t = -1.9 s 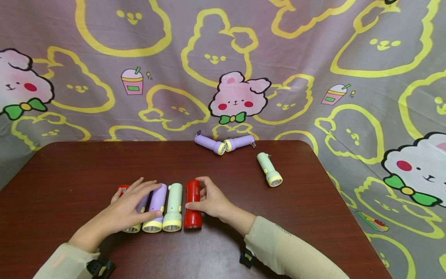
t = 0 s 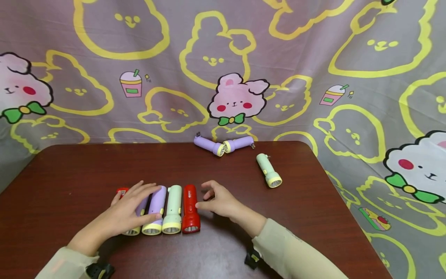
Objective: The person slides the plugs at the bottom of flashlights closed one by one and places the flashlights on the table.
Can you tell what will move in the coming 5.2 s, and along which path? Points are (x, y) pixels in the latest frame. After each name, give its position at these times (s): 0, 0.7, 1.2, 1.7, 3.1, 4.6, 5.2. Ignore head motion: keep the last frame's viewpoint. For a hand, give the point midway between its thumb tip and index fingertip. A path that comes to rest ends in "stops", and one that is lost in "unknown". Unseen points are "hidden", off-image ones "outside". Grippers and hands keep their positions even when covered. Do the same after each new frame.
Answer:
right hand: (198, 197) (221, 193) (250, 181) (267, 168) (262, 164) (270, 165) (269, 167)

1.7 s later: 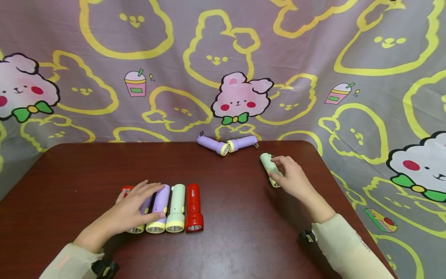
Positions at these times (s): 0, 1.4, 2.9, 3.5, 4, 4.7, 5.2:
pale green flashlight: (271, 170) (271, 170) (278, 172) (277, 174) (274, 177) (265, 183) (259, 189)
right hand: (271, 168) (266, 163) (273, 164) (273, 167) (269, 170) (260, 176) (252, 181)

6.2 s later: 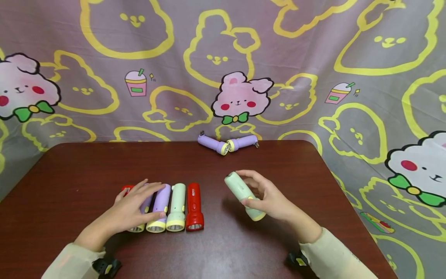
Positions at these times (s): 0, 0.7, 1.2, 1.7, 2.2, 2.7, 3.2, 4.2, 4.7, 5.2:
pale green flashlight: (245, 197) (238, 202) (231, 205) (222, 209) (216, 210) (216, 209) (215, 208) (213, 210) stops
left hand: (165, 200) (163, 195) (173, 190) (189, 190) (200, 190) (204, 190) stops
right hand: (238, 188) (230, 193) (224, 197) (217, 200) (213, 199) (212, 198) (211, 198) (210, 200) stops

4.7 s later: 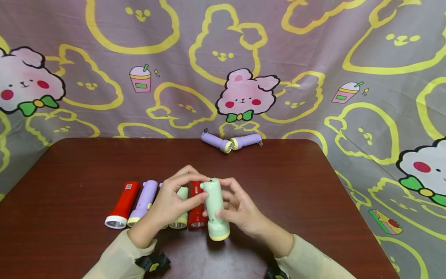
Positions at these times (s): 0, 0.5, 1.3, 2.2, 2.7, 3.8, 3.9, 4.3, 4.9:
pale green flashlight: (216, 209) (214, 209) (214, 203) (215, 202) stops
left hand: (209, 189) (209, 188) (208, 185) (205, 185) (197, 184) (176, 193) (177, 194) (179, 196) (185, 199)
right hand: (213, 199) (212, 199) (212, 194) (212, 193) (215, 190) (214, 183) (214, 185) stops

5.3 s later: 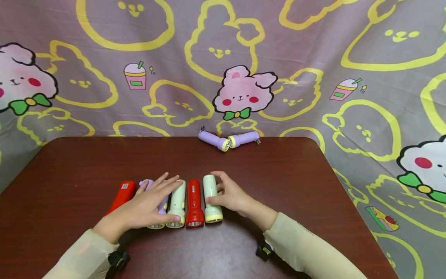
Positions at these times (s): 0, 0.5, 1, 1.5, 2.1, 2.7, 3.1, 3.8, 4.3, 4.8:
right hand: (208, 188) (207, 190) (207, 190) (211, 190) (212, 193) (218, 191) (226, 180) (228, 152) (217, 141) (213, 141)

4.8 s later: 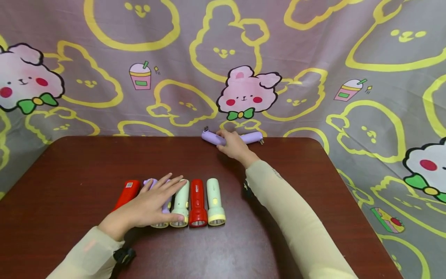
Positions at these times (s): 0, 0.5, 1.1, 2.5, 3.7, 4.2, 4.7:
purple flashlight: (216, 140) (214, 142) (215, 146) (240, 135) (243, 159) (240, 175) (235, 183)
right hand: (216, 141) (213, 143) (214, 146) (238, 134) (240, 153) (237, 169) (233, 178)

